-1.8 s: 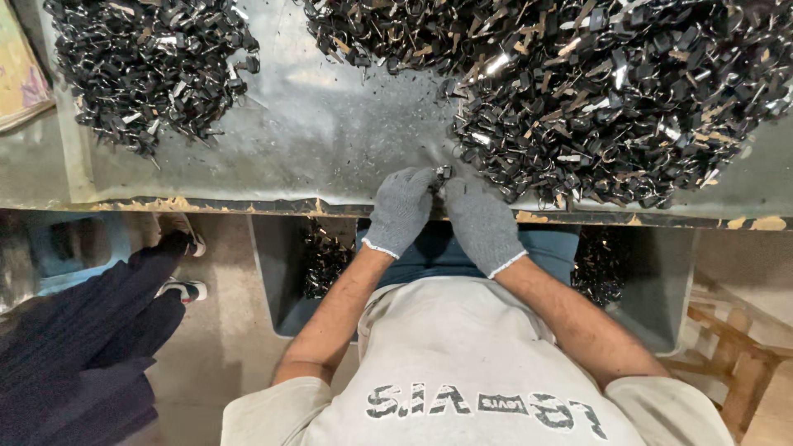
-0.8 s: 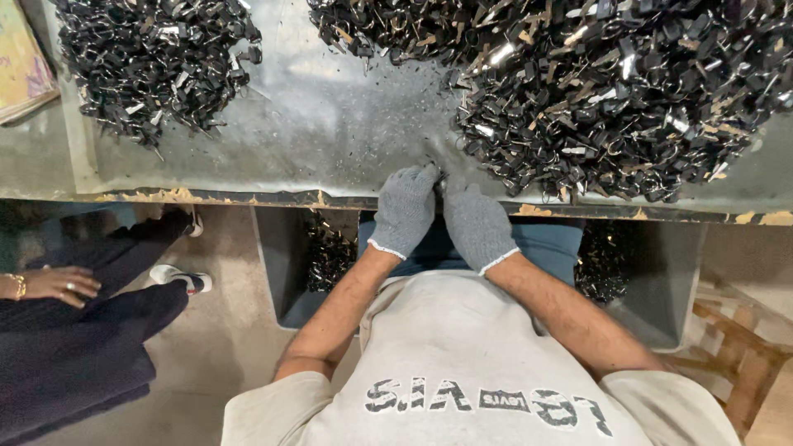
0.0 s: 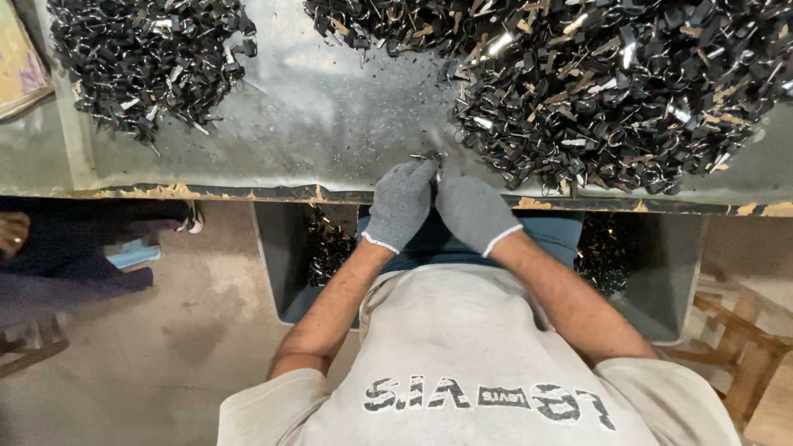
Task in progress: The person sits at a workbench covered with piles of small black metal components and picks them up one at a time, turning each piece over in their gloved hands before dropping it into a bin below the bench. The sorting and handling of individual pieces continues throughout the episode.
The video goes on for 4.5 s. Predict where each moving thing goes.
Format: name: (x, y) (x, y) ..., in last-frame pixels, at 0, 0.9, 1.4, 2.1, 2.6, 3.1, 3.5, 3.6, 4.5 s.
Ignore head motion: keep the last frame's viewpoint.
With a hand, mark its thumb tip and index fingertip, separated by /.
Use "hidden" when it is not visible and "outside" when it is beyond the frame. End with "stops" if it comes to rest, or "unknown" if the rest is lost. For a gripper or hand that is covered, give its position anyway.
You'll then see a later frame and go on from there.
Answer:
left hand: (427, 183)/(433, 163) (429, 173)/(419, 151) (426, 171)/(425, 163) (422, 177)/(431, 156) (428, 176)/(423, 172) (432, 181)/(428, 179) (431, 177)/(428, 173) (431, 178)/(429, 171) (431, 177)/(433, 165)
right hand: (447, 193)/(454, 166) (449, 186)/(459, 156) (451, 174)/(455, 147) (447, 179)/(449, 158) (461, 187)/(460, 152) (453, 181)/(447, 150) (458, 182)/(464, 175) (455, 184)/(459, 175) (458, 185)/(457, 139)

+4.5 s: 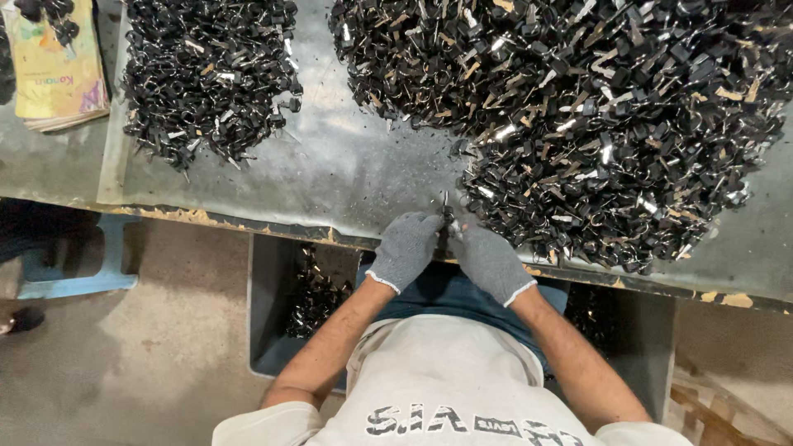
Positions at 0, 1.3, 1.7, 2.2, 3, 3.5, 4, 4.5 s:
black-headed keys on a ring: hidden hidden hidden hidden hidden (467, 217) (458, 228) (451, 211)
small metal trimming knife: hidden (454, 220) (455, 219) (457, 217) (446, 233) (469, 230) (467, 243) (460, 246)
left hand: (434, 233)/(438, 223) (438, 242)/(438, 236) (438, 240)/(435, 238) (431, 237)/(424, 235) (456, 186)/(452, 165) (454, 222)/(459, 204) (459, 227)/(461, 213) (446, 224)/(448, 204)
right hand: (457, 245)/(460, 204) (458, 248)/(463, 224) (465, 242)/(470, 222) (457, 240)/(469, 227) (447, 248)/(449, 219) (459, 240)/(474, 211) (460, 242)/(469, 218) (453, 251)/(462, 228)

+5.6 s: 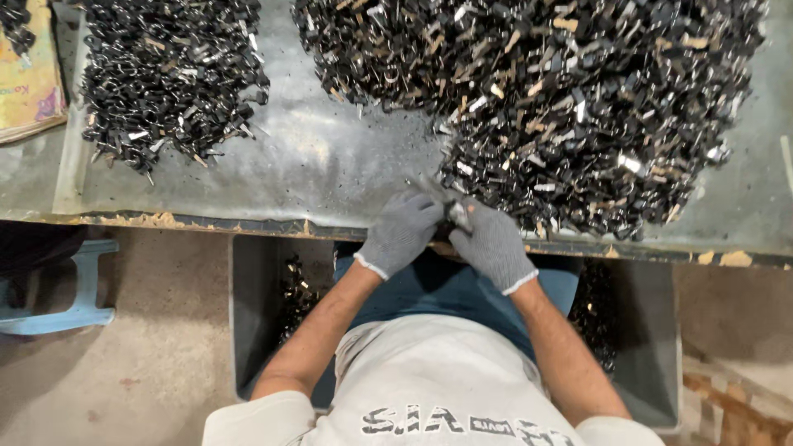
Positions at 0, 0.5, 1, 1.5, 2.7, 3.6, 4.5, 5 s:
black-headed keys on a ring: (446, 211) (437, 210) (437, 207) (436, 202) (435, 198) (441, 209) hidden hidden
small metal trimming knife: (451, 208) (445, 212) hidden hidden (442, 212) hidden (442, 235) (445, 222)
left hand: (433, 223)/(441, 209) (431, 215)/(429, 196) (427, 217)/(429, 202) (427, 216)/(425, 193) (423, 220)/(428, 193) (425, 229)/(423, 221) (415, 203)/(429, 193) (426, 214)/(422, 197)
right hand: (456, 231)/(459, 210) (445, 230)/(457, 214) (454, 230)/(456, 210) (446, 225)/(458, 205) (444, 232)/(460, 206) (448, 235)/(454, 226) (440, 247)/(448, 231) (445, 232)/(457, 221)

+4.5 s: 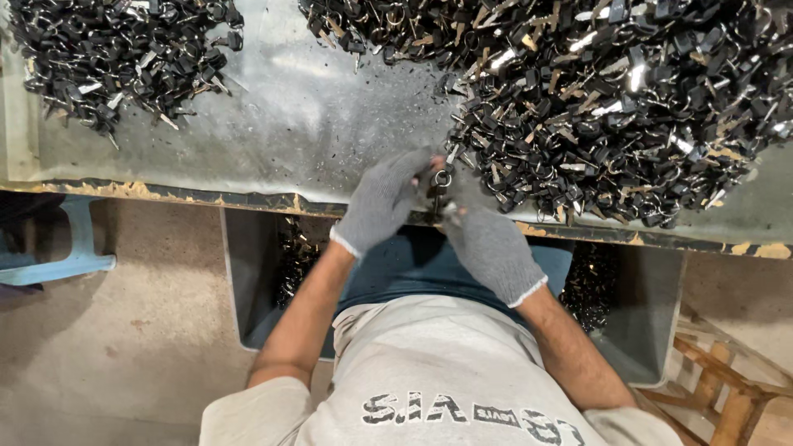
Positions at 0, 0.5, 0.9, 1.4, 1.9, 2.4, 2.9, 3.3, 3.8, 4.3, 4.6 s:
black-headed keys on a ring: (442, 176) (444, 173) (444, 171) (446, 166) (444, 165) (444, 172) (442, 173) (441, 176) (436, 176) (369, 142) (202, 101)
small metal trimming knife: (449, 211) (452, 197) (450, 184) hidden hidden hidden (449, 181) (448, 182) (448, 183) (447, 184) (441, 182)
left hand: (419, 181)/(436, 169) (431, 187)/(427, 169) (429, 189)/(430, 172) (429, 191)/(432, 171) (428, 187)/(432, 171) (425, 192)/(430, 169) (426, 197)/(424, 174) (422, 196)/(425, 175) (425, 201)/(430, 182) (388, 148)/(379, 135) (431, 152)/(429, 139)
right hand: (446, 225)/(455, 206) (452, 209)/(466, 196) (449, 203)/(461, 190) (450, 201)/(466, 160) (451, 202)/(463, 170) (457, 200)/(464, 168) (443, 201)/(452, 192) (458, 214)/(462, 186) (448, 203)/(459, 171) (449, 204)/(462, 169) (449, 208)/(459, 179)

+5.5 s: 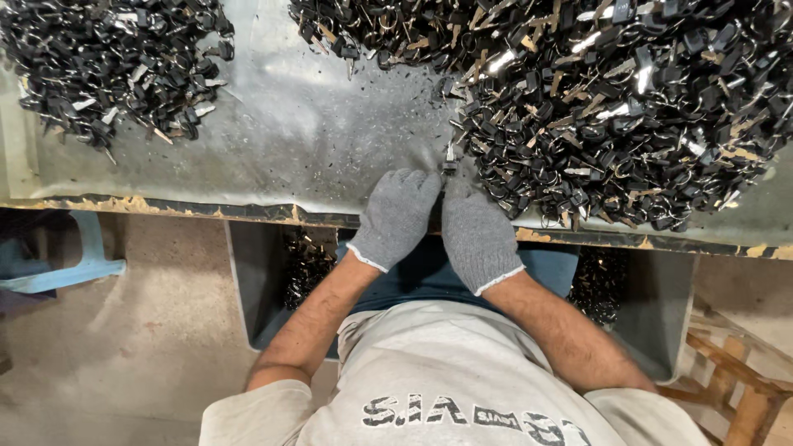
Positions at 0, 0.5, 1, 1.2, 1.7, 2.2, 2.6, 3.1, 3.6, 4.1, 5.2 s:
black-headed keys on a ring: (447, 167) (441, 169) (441, 175) (439, 176) (449, 178) (447, 182) (436, 185) (443, 176) (437, 179) (207, 85) (207, 85)
black-headed keys on a ring: hidden hidden hidden hidden hidden hidden hidden hidden hidden (446, 104) (448, 166)
left hand: (428, 196)/(434, 178) (426, 194)/(430, 176) (423, 197)/(433, 172) (422, 198)/(431, 173) (427, 203)/(425, 194) (437, 212)/(430, 202) (423, 179)/(433, 148) (424, 202)/(424, 185) (419, 189)/(416, 175) (428, 112)/(441, 83) (430, 192)/(427, 181)
right hand: (455, 202)/(464, 172) (455, 202)/(468, 167) (455, 205)/(461, 199) (438, 209)/(444, 203) (455, 213)/(466, 186) (452, 210)/(460, 201) (448, 231)/(460, 202) (451, 210)/(462, 191) (452, 212)/(461, 181) (447, 211)/(461, 173) (451, 202)/(460, 182)

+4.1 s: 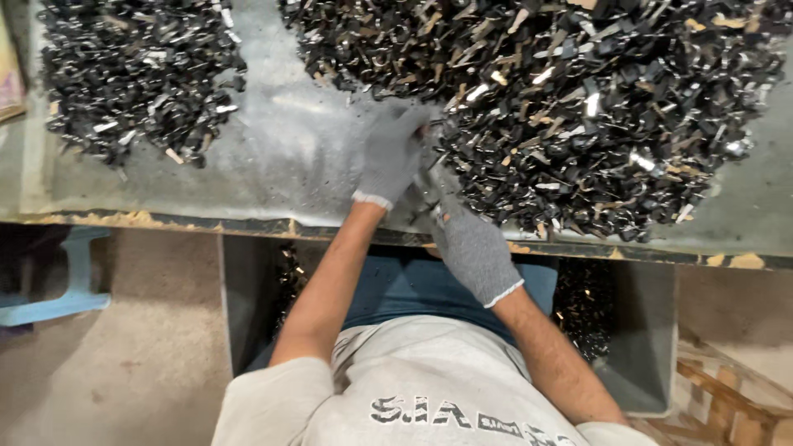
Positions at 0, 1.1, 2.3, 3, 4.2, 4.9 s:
black-headed keys on a ring: (431, 131) (434, 186) (433, 189) (431, 192) (421, 200) (427, 198)
small metal trimming knife: (430, 201) hidden hidden hidden (437, 215) (432, 220)
left hand: (416, 138)/(426, 113) (418, 209)/(416, 199) (417, 208)/(422, 184) (419, 210)/(421, 194) (414, 214)/(412, 196) (414, 219)/(421, 196)
right hand: (434, 226)/(446, 191) (437, 219)/(446, 201) (433, 236)/(448, 204) (441, 213)/(451, 192) (445, 238)/(451, 213) (443, 240)/(445, 220)

